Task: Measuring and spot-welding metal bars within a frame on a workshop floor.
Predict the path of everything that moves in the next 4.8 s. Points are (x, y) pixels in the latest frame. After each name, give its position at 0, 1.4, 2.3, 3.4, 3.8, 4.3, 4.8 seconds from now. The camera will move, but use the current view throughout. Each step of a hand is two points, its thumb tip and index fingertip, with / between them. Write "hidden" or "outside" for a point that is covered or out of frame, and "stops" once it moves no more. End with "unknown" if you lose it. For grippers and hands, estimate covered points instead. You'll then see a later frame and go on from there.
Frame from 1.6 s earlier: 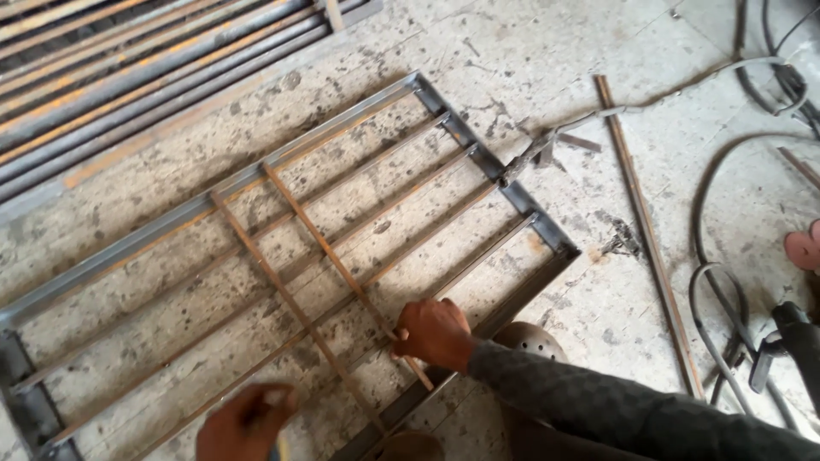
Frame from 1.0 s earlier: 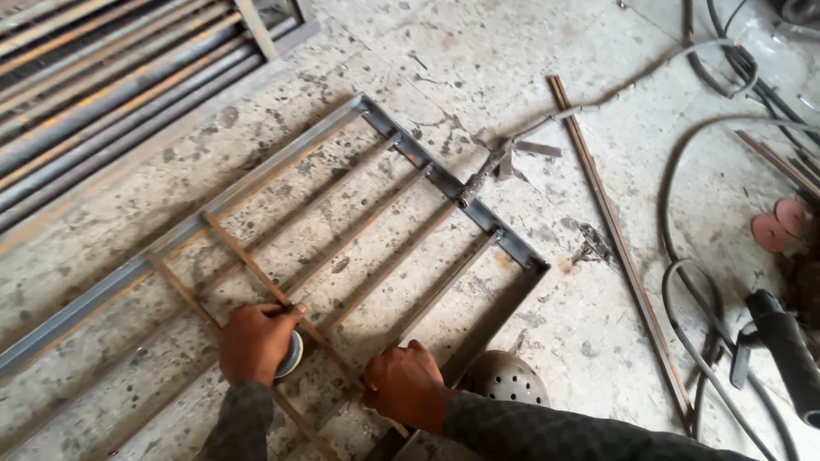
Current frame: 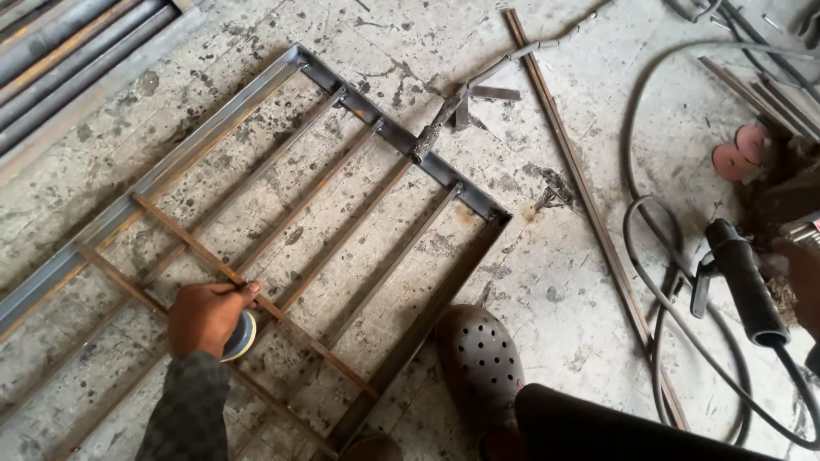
tape measure: (240, 336) (218, 344) (222, 342) (230, 346) (231, 345) (225, 334) (219, 331)
black welding electrode holder: (743, 282) (480, 383) (468, 359) (480, 360) (468, 357) (457, 348) (458, 345)
short rusty metal bar: (254, 295) (198, 311) (192, 311) (203, 317) (206, 316) (188, 303) (185, 297)
left hand: (254, 287)/(245, 298) (229, 288)/(217, 321) (235, 286)/(215, 320) (243, 296)/(224, 330) (245, 296)/(226, 323) (236, 285)/(217, 304) (229, 280)/(206, 297)

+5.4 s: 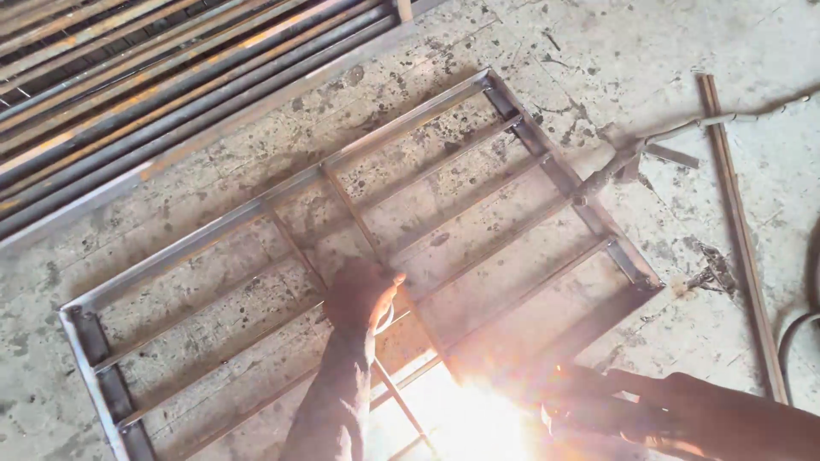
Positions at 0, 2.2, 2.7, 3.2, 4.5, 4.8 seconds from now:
tape measure: (384, 318) hidden hidden outside (464, 442) (441, 373)
black welding electrode holder: (612, 412) (798, 351) stops

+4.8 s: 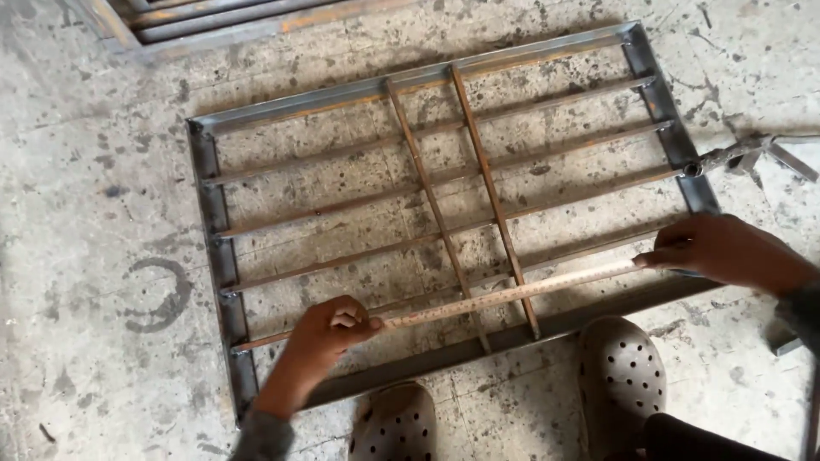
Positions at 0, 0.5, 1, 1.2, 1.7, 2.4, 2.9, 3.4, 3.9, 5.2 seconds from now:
tape measure: (512, 295) (434, 334) (428, 327) (427, 332) (439, 337) (446, 339) (448, 339) (447, 339) (442, 341) (441, 346)
short rusty metal bar: (438, 216) (438, 216) (438, 216) (438, 216) (443, 214) (440, 213) (440, 211) (441, 212) (455, 214) (444, 218)
left hand: (375, 318)/(366, 326) (507, 388)/(512, 361) (255, 395)/(280, 388) (357, 280)/(368, 284) (471, 277)/(454, 281) (475, 286)/(457, 282) stops
right hand: (658, 264)/(632, 259) (546, 299)/(570, 292) (537, 297)/(564, 291) (515, 302)/(547, 303) (504, 323)/(526, 319) (506, 325)/(531, 326) (507, 325)/(534, 323) (507, 325)/(535, 322) (505, 327)/(528, 321) (510, 330)/(537, 327)

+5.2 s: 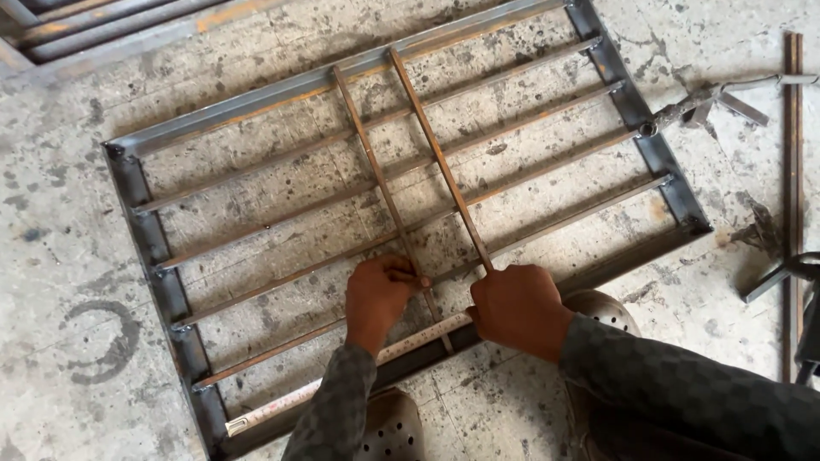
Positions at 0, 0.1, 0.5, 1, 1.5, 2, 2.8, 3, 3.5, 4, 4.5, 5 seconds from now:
tape measure: (407, 344) (409, 345) (410, 346) (409, 345) (410, 346) (409, 346) (413, 345) (414, 346) (412, 345) (421, 338) (684, 205) (605, 242)
right hand: (474, 316)/(500, 309) (475, 316)/(500, 311) (475, 316)/(499, 310) (475, 317)/(503, 309) (475, 317)/(502, 310) (476, 317)/(504, 311) (476, 319)/(505, 313) (476, 320)/(505, 314) (475, 320)/(502, 312) (491, 303)/(519, 301) outside/(808, 169) (738, 189)/(745, 173)

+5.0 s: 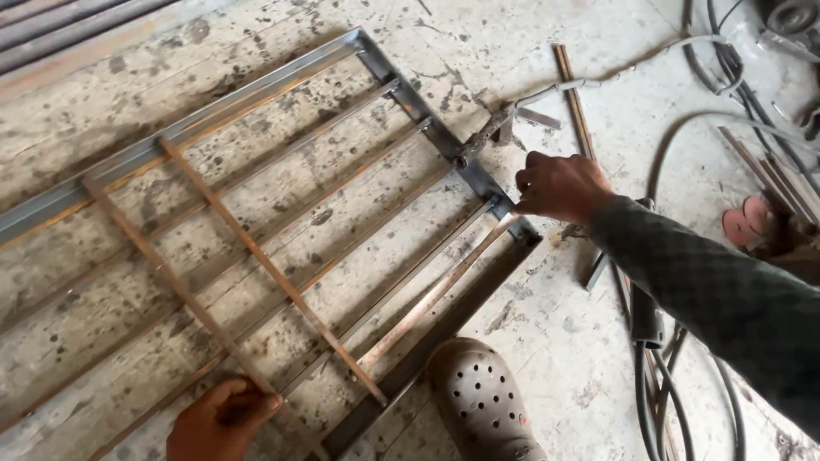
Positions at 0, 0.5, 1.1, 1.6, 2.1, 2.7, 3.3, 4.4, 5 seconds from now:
tape measure: (446, 282) (460, 265) (459, 274) (451, 290) (458, 293) (458, 289) (460, 290) (456, 284) (473, 285)
right hand: (525, 209)/(526, 194) (528, 198)/(545, 183) (523, 205)/(541, 193) (516, 214)/(526, 199) (526, 207)/(537, 202) (531, 208)/(538, 197) (521, 210)/(537, 198) (527, 205)/(542, 195) (555, 205)/(567, 190)

